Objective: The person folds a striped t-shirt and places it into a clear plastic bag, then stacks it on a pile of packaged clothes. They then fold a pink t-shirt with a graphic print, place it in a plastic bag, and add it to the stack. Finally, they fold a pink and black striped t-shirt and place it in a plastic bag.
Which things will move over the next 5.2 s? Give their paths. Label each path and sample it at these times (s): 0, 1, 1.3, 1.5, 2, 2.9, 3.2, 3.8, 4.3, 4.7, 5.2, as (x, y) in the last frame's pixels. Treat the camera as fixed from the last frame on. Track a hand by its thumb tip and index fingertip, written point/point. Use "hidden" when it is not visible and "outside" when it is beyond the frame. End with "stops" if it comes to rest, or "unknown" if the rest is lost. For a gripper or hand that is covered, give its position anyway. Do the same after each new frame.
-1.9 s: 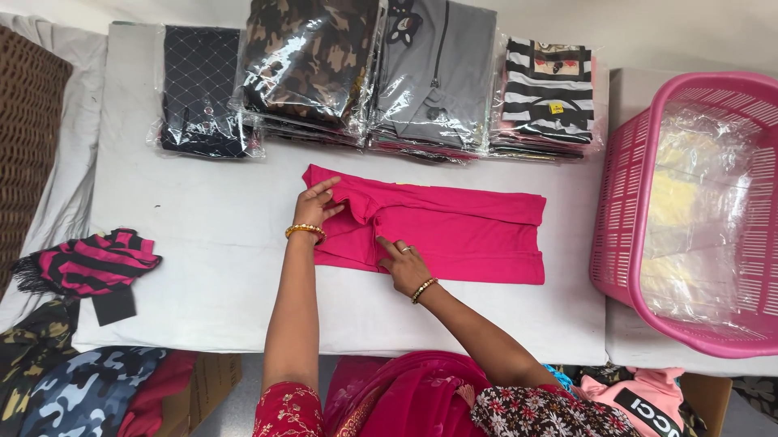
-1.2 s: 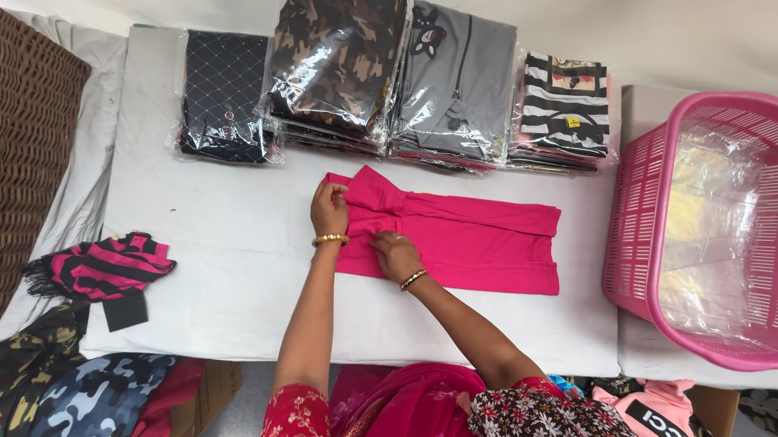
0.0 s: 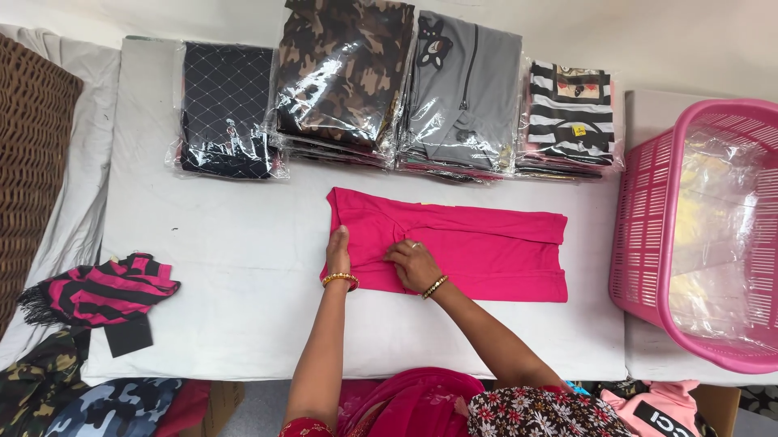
pink t-shirt with DREAM print: (447, 249) (441, 251) (456, 252) (459, 251) (451, 251) (444, 246) (449, 248) (442, 249) (442, 249) (440, 256) (433, 257)
left hand: (345, 230)/(342, 225) (394, 243)/(382, 215) (400, 225)/(387, 202) (367, 200)/(362, 181) (435, 244)/(439, 220) (342, 265)/(314, 266) (338, 272)/(317, 260) (466, 305)/(467, 281) (507, 336)/(512, 320) (565, 355)/(573, 329) (540, 320)/(534, 290)
right hand: (397, 265)/(386, 258) (553, 243)/(576, 232) (527, 234)/(538, 214) (556, 214)/(568, 196) (476, 249)/(483, 219) (540, 273)/(566, 264) (550, 278)/(560, 272) (570, 270)/(583, 261) (595, 250)/(620, 232) (557, 239)/(567, 210) (540, 227)/(543, 212)

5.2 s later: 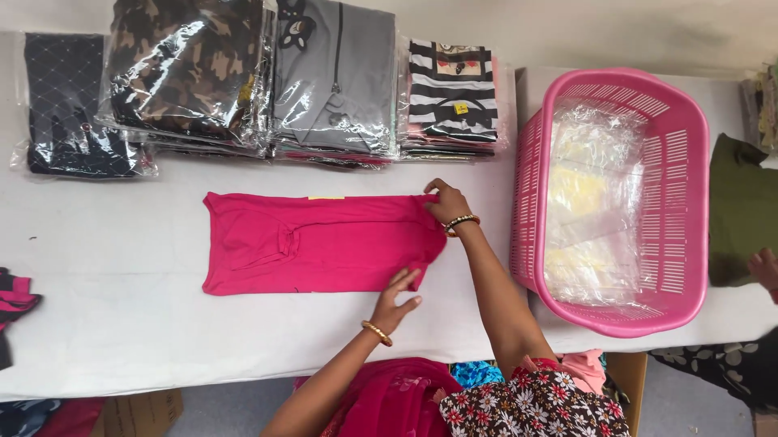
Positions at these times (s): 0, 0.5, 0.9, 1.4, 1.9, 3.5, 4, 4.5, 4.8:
pink t-shirt with DREAM print: (323, 244) (306, 235) (295, 238) (267, 234) (265, 233) (337, 265) (341, 261) (335, 257) (340, 251)
left hand: (421, 299)/(418, 270) (357, 257)/(331, 245) (335, 270)/(322, 251) (213, 273)/(196, 259) (217, 265)/(186, 252) (310, 318)/(312, 288) (305, 283)/(310, 255) (306, 247)/(310, 232) (303, 201)/(297, 183)
right hand: (425, 206)/(428, 191) (359, 195)/(351, 176) (340, 184)/(334, 183) (218, 183)/(212, 181) (223, 192)/(207, 177) outside unknown

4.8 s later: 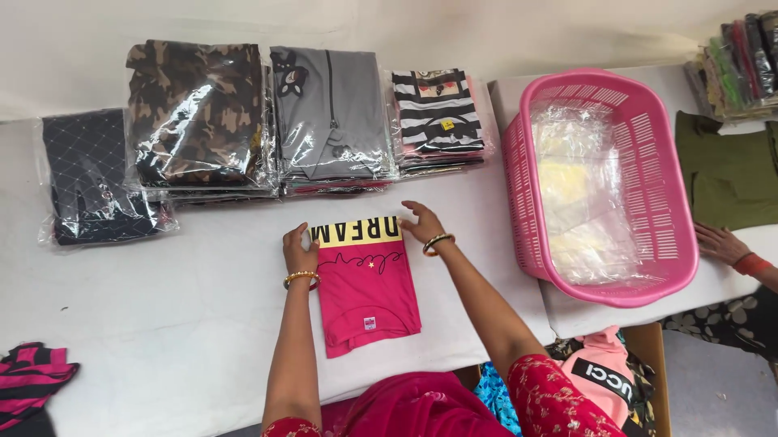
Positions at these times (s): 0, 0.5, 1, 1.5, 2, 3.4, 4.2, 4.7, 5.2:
pink t-shirt with DREAM print: (363, 283) (368, 271) (358, 261) (357, 266) (359, 266) (361, 275) stops
clear plastic bag: hidden hidden hidden hidden hidden (577, 211) (384, 273) (344, 287) (334, 292)
left hand: (318, 241)/(309, 225) (332, 234)/(320, 230) (352, 322)/(348, 299) (328, 305)/(321, 306) (332, 305)/(320, 296) (368, 321)/(357, 296) (339, 289)/(307, 272) (286, 263)/(288, 265) (270, 262)/(270, 262)
right hand: (397, 220)/(402, 201) (393, 218)/(398, 209) (399, 307)/(395, 282) (402, 297)/(410, 296) (404, 294)/(407, 297) (559, 216)/(556, 214) (366, 348)/(361, 346) (381, 365)/(374, 362) (344, 226)/(346, 213)

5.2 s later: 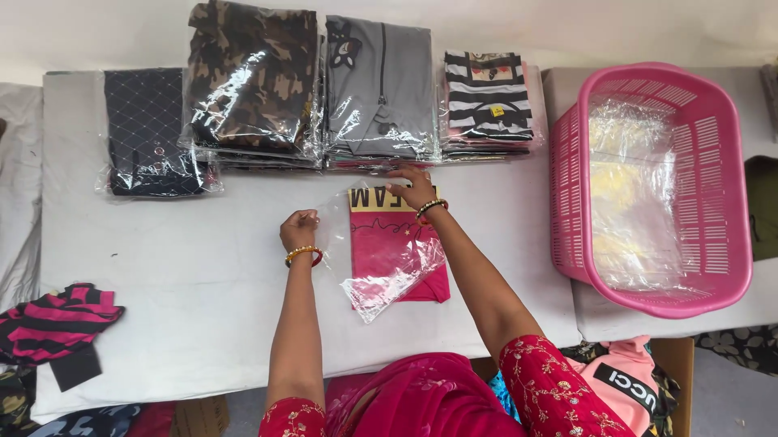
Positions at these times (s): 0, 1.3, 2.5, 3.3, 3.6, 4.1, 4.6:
pink t-shirt with DREAM print: (397, 243) (394, 239) (394, 233) (410, 228) (418, 229) (430, 229) (401, 234)
clear plastic bag: (374, 249) (318, 231) (293, 227) (293, 227) (293, 227) (299, 235) (318, 245)
left hand: (314, 213)/(314, 213) (319, 285)/(325, 256) (354, 286)/(355, 270) (424, 263)/(410, 234) (354, 271)/(362, 241) (332, 286)/(336, 268) (356, 312)/(367, 296)
right hand: (391, 185)/(394, 172) (420, 255)/(425, 239) (432, 242)/(445, 225) (412, 236)/(420, 214) (424, 238)/(424, 211) (440, 240)/(436, 212) (428, 250)/(414, 220)

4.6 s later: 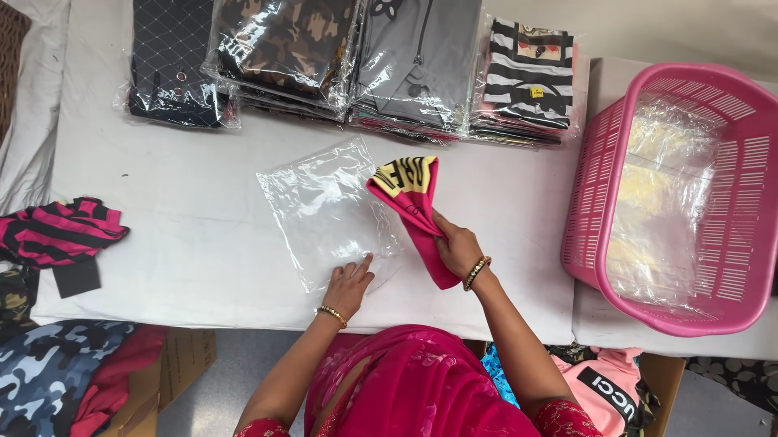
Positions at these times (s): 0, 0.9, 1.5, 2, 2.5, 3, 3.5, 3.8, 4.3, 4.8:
pink t-shirt with DREAM print: (417, 218) (395, 250) (396, 249) (388, 258) (374, 235) (367, 223) (379, 216) (377, 218) (375, 222) (373, 223)
clear plastic bag: (331, 216) (292, 216) (312, 202) (318, 200) (349, 202) (348, 201) (370, 203) (367, 205) (363, 206) (356, 209)
left hand: (357, 288)/(371, 275) (339, 251)/(358, 206) (365, 268)/(396, 234) (367, 261)/(387, 225) (397, 276)/(423, 253) (397, 267)/(419, 243) (396, 283)/(409, 266) (414, 296)/(409, 281) (392, 265)/(384, 257) (381, 277)/(356, 247)
right hand: (441, 238)/(433, 206) (418, 271)/(393, 252) (403, 273)/(388, 249) (417, 272)/(400, 247) (390, 266)/(387, 239) (379, 255)/(376, 226) (415, 247)/(415, 219) (418, 246)/(413, 218) (420, 251)/(410, 243) (386, 264)/(379, 241)

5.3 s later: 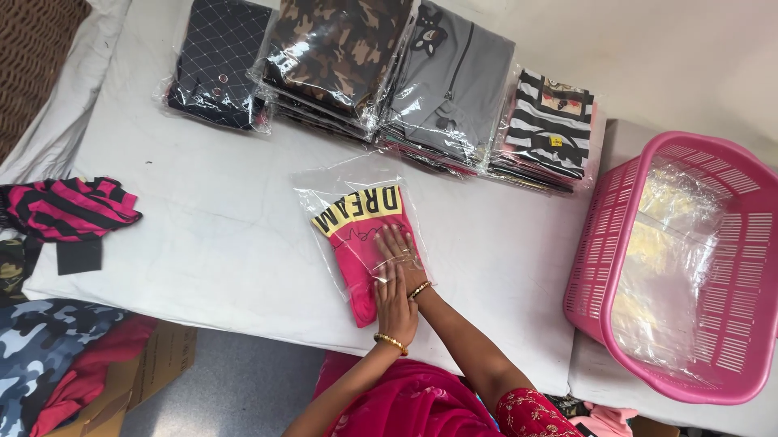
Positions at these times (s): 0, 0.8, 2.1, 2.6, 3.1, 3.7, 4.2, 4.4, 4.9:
pink t-shirt with DREAM print: (368, 246) (371, 238) (369, 237) (364, 231) (363, 247) (359, 245) (364, 248) (364, 247) (350, 218)
left hand: (407, 296)/(393, 262) (388, 257)/(367, 230) (395, 326)/(394, 310) (389, 344)/(392, 318) (388, 355)/(393, 325) (377, 285)/(386, 266) (386, 324)/(396, 308) (395, 357)/(403, 335) (396, 343)/(395, 310)
right hand: (374, 265)/(376, 233) (370, 264)/(374, 228) (359, 279)/(356, 247) (354, 265)/(351, 233) (360, 293)/(350, 261) (351, 249)/(351, 221) (352, 295)/(351, 258) (349, 291)/(346, 256) (337, 258)/(333, 225)

